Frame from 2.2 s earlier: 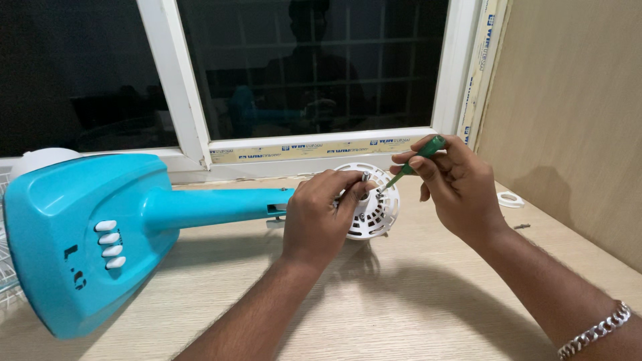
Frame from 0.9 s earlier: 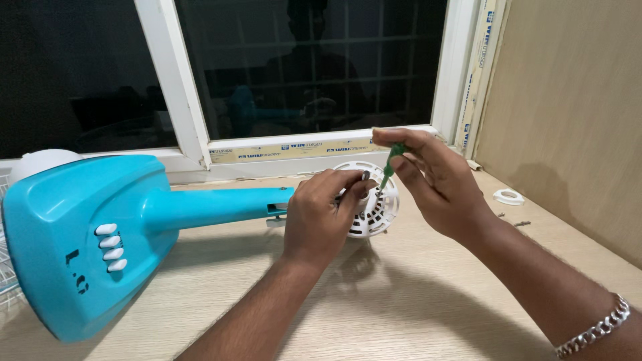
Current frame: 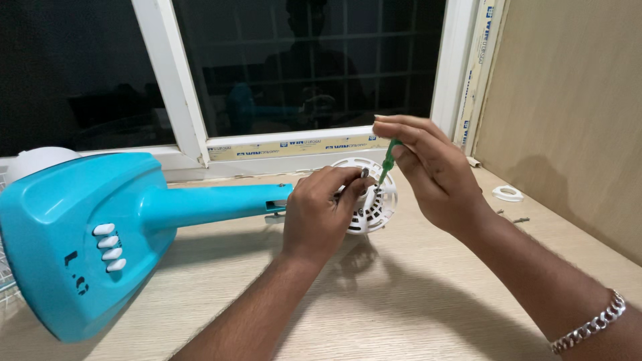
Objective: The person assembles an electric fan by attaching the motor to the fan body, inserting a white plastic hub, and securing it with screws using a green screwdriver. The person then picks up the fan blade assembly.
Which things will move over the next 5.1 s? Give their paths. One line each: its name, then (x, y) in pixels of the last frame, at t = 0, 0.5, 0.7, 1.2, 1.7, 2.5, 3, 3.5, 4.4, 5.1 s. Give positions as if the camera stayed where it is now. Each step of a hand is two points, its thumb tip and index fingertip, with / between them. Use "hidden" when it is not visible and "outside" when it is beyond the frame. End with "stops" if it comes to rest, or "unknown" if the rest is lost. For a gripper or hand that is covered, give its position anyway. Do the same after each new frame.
green screwdriver: (387, 163) (387, 165) (392, 165) (395, 163) (389, 165) (384, 165) (386, 166) (383, 165) (420, 167) (401, 179)
right hand: (396, 154)/(381, 136) (392, 165)/(381, 137) (380, 173)/(376, 143) (389, 169)/(382, 139) (381, 175)/(377, 144) (376, 176)/(372, 147) (388, 174)/(379, 146) (382, 173)/(379, 146) (423, 162)/(430, 152) (391, 182)/(413, 165)

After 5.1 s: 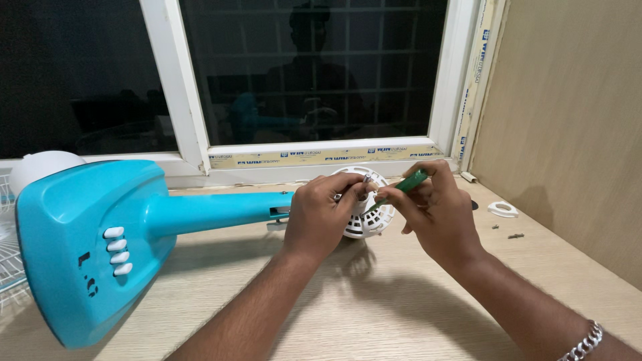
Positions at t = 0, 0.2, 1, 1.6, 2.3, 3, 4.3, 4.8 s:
green screwdriver: (399, 189) (397, 189) (388, 197) (372, 199) (381, 197) (384, 197) (381, 193) (377, 197)
right hand: (389, 191)/(411, 175) (387, 195)/(409, 175) (378, 209)/(380, 161) (378, 202)/(362, 175) (386, 205)/(379, 171) (374, 207)/(368, 182) (375, 206)/(374, 182) (377, 210)/(367, 177)

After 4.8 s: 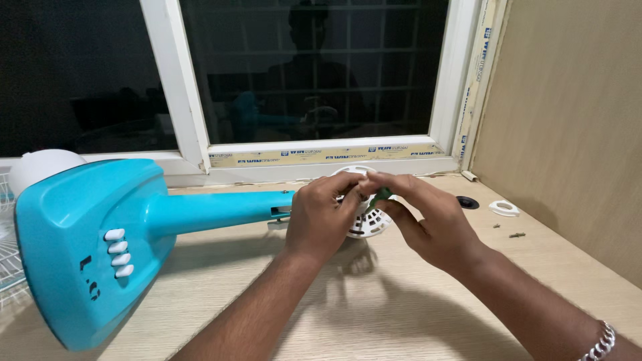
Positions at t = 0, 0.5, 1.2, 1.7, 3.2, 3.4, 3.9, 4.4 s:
green screwdriver: (379, 198) (382, 197) (381, 196) (381, 190) (420, 223) (408, 221) (403, 217) (399, 217)
right hand: (379, 210)/(370, 177) (386, 203)/(376, 176) (387, 199)/(377, 173) (376, 202)/(382, 179) (406, 233)/(412, 231) (398, 231)/(402, 227) stops

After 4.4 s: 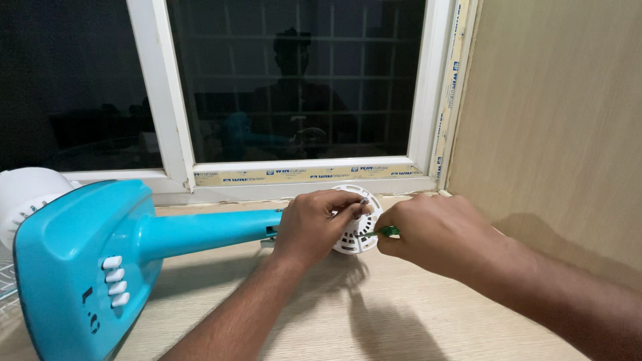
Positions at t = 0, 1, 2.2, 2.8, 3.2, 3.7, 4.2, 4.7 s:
green screwdriver: (384, 232) (374, 232) (374, 211) (375, 222) (382, 224) (367, 220) (377, 212) (413, 218)
right hand: (386, 247)/(385, 242) (386, 229)/(407, 242) (366, 224)/(370, 204) (385, 230)/(382, 210) (379, 236)/(394, 219) (375, 228)/(358, 199) (371, 224)/(370, 202) (386, 221)/(386, 210)

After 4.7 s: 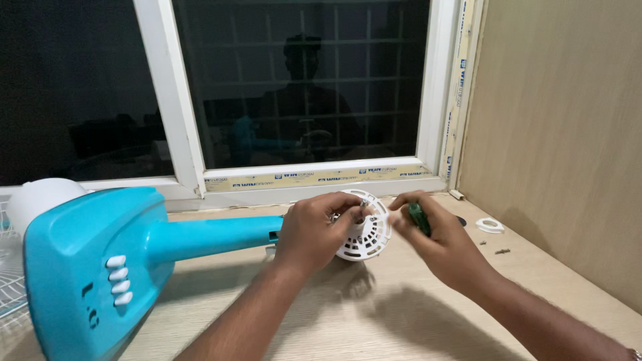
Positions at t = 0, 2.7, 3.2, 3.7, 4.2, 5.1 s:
turquoise table fan body: (143, 254) (154, 247) (151, 244) (149, 247) (142, 249) (141, 249)
green screwdriver: (417, 217) (477, 237) (465, 230) (436, 235) (434, 243) (433, 200)
round white slotted plastic hub: (360, 226) (338, 241) (348, 235) (346, 235) (355, 230) (353, 225)
small metal screw: (483, 243) hidden hidden (415, 255) (411, 255) hidden
left hand: (358, 210)/(360, 204) (289, 96)/(293, 38) (318, 267)/(335, 207) (324, 264)/(336, 211) (338, 279)/(332, 203) (335, 264)/(328, 201)
right hand: (390, 220)/(391, 208) (482, 240)/(473, 236) (473, 234)/(467, 233) (424, 254)/(420, 250) (416, 266)/(416, 243) (382, 213)/(386, 178)

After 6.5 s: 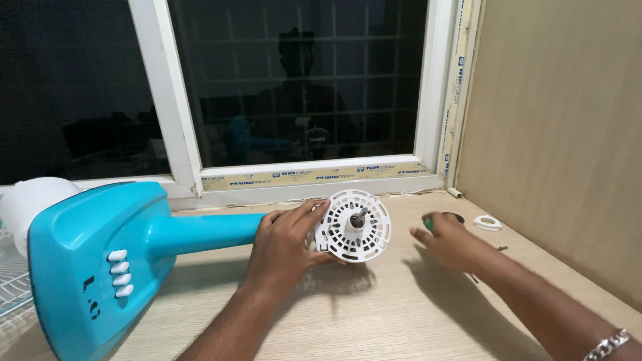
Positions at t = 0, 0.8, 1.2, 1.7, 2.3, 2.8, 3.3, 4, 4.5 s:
green screwdriver: (438, 234) (437, 266) hidden hidden hidden hidden hidden hidden hidden
small metal screw: hidden (381, 180) (336, 207) (329, 213) (335, 215) (337, 219) (333, 227) stops
right hand: (411, 228)/(421, 225) (388, 187)/(385, 179) (344, 213)/(341, 198) (336, 218)/(331, 211) (339, 224)/(338, 213) (342, 229)/(345, 219) (340, 238)/(342, 228) (340, 234)/(342, 223) (336, 232)/(344, 223)

